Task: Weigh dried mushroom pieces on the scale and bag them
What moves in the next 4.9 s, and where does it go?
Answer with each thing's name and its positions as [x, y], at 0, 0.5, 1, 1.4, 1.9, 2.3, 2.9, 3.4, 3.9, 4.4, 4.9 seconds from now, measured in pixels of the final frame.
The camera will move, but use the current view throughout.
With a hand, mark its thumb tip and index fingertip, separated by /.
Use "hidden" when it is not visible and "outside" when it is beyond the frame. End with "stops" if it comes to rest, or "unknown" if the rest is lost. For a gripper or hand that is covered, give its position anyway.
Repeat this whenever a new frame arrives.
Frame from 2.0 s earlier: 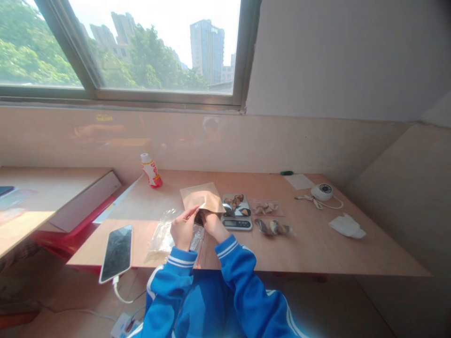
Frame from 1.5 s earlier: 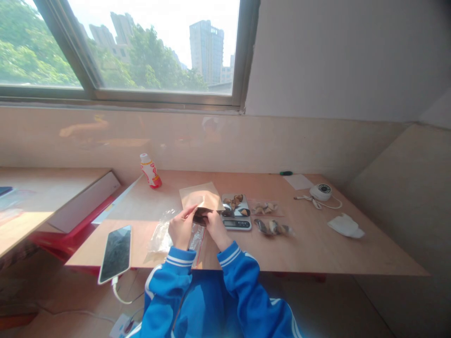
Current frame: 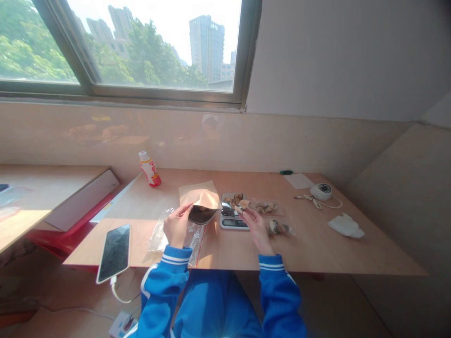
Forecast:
tan and dark dried mushroom pieces: [243, 206] [243, 197] [248, 194] [247, 211] [253, 241] [251, 242] [248, 238] [248, 235] stops
right hand: [245, 213]/[244, 210] [243, 200]/[246, 201] [246, 197]/[250, 199] [248, 216]/[251, 208] [259, 247]/[251, 237] [247, 215]/[246, 209] [252, 241]/[246, 236] [242, 224]/[236, 217] [237, 214]/[231, 208] [224, 209]/[223, 207] [232, 201]/[232, 200]

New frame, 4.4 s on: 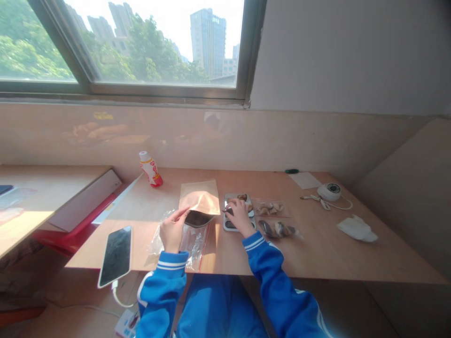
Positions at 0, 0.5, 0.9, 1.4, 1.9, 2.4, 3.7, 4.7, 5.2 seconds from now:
brown kraft paper pouch: [199, 200] [199, 200] [199, 200] [200, 199] [200, 199] [201, 199] [201, 198] [199, 189] [199, 189]
clear zip bag with red seal: [195, 246] [195, 246] [195, 246] [195, 246] [195, 246] [195, 246] [195, 246] [195, 246] [196, 236]
large dark dried mushroom piece: [228, 210] [235, 208] [234, 239] [226, 245] [228, 247] [228, 247] [228, 247] [228, 247] [240, 247]
tan and dark dried mushroom pieces: [253, 239] [253, 239] [253, 239] [253, 239] [255, 240] [260, 240] [241, 212] stops
left hand: [188, 211]/[187, 208] [188, 212]/[187, 208] [189, 211]/[188, 208] [189, 211]/[188, 208] [190, 211]/[189, 208] [192, 213]/[191, 209] [194, 214]/[194, 211] [200, 247]/[204, 238] [201, 247]/[203, 249]
right hand: [227, 210]/[226, 209] [235, 202]/[235, 202] [232, 231]/[231, 231] [224, 239]/[222, 241] [255, 235]/[253, 231] [265, 247]/[257, 233] [246, 220]/[244, 219] [237, 253]/[231, 241] [249, 251]/[239, 243]

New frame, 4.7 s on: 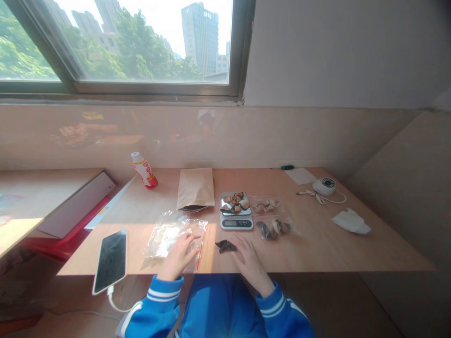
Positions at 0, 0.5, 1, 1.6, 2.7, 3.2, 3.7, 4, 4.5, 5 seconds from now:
clear zip bag with red seal: [193, 238] [192, 238] [197, 223] [206, 210] [211, 218] [212, 217] [213, 223] [213, 219] [208, 215] [207, 216]
large dark dried mushroom piece: [225, 246] [237, 246] stops
bunch of dried mushroom pieces: [236, 203] [236, 203] [236, 203] [236, 203] [237, 201] [232, 193] [221, 206] [214, 213] [209, 210] [209, 210]
left hand: [197, 247]/[201, 238] [198, 247]/[200, 249] [207, 236]/[211, 226] [202, 217]/[201, 209] [205, 219]/[207, 219] [206, 219]/[208, 218] [214, 218]/[214, 214] [210, 219]/[210, 215] [205, 220]/[203, 215] [204, 221]/[204, 217]
right hand: [235, 252]/[228, 240] [247, 250]/[236, 241] [214, 235]/[211, 236] [236, 214]/[231, 214] [234, 204]/[235, 196] [237, 186]/[233, 189] [209, 203]/[207, 205] [213, 195]/[208, 194] [223, 194]/[221, 186] [225, 209]/[226, 205]

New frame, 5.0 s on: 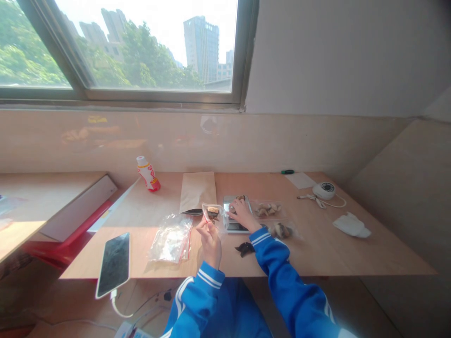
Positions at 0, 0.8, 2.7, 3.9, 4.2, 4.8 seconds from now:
clear zip bag with red seal: [214, 217] [218, 217] [229, 220] [238, 218] [238, 225] [238, 226]
bunch of dried mushroom pieces: [213, 213] [217, 213] [228, 221] [237, 223] [238, 229] [239, 231]
right hand: [228, 212]/[229, 209] [243, 185]/[233, 191] [231, 204]/[231, 197] [260, 204]/[254, 204] [262, 208]/[255, 208] [263, 214]/[260, 214]

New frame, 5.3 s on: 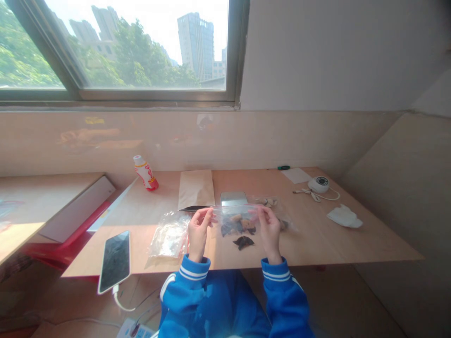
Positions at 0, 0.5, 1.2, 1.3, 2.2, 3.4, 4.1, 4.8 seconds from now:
left hand: [212, 211]/[213, 211] [211, 211]/[211, 210] [212, 212]/[212, 209] [213, 213]/[213, 210] [214, 214]/[214, 211] [222, 218]/[221, 212] [223, 218]/[223, 218] [227, 219]/[227, 219]
right hand: [260, 208]/[255, 209] [261, 209]/[256, 211] [256, 209]/[253, 209] [253, 210]/[252, 209] [255, 211]/[255, 210] [249, 214]/[249, 210] [244, 213]/[242, 214] [239, 218]/[236, 216]

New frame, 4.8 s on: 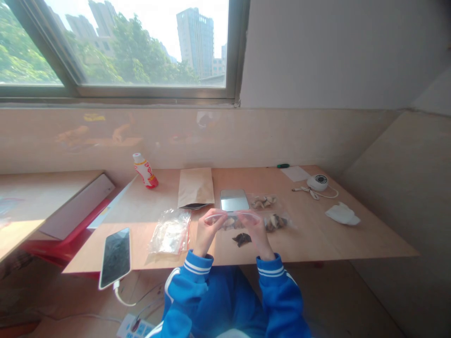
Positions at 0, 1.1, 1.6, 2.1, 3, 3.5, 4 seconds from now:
clear zip bag with red seal: [232, 221] [230, 221] [228, 221] [235, 225] [278, 226] [271, 211] [271, 211]
bunch of dried mushroom pieces: [231, 223] [230, 223] [228, 223] [234, 231] [273, 227] [269, 213] [270, 213]
left hand: [226, 216]/[226, 216] [229, 216]/[228, 217] [225, 213]/[223, 213] [218, 206]/[228, 219] [205, 209]/[213, 214] [192, 213]/[194, 204] [187, 207]/[194, 197]
right hand: [238, 214]/[236, 213] [233, 215]/[232, 216] [230, 211]/[227, 212] [254, 205]/[244, 212] [281, 225]/[288, 219] [259, 211]/[264, 204] [244, 227]/[237, 225]

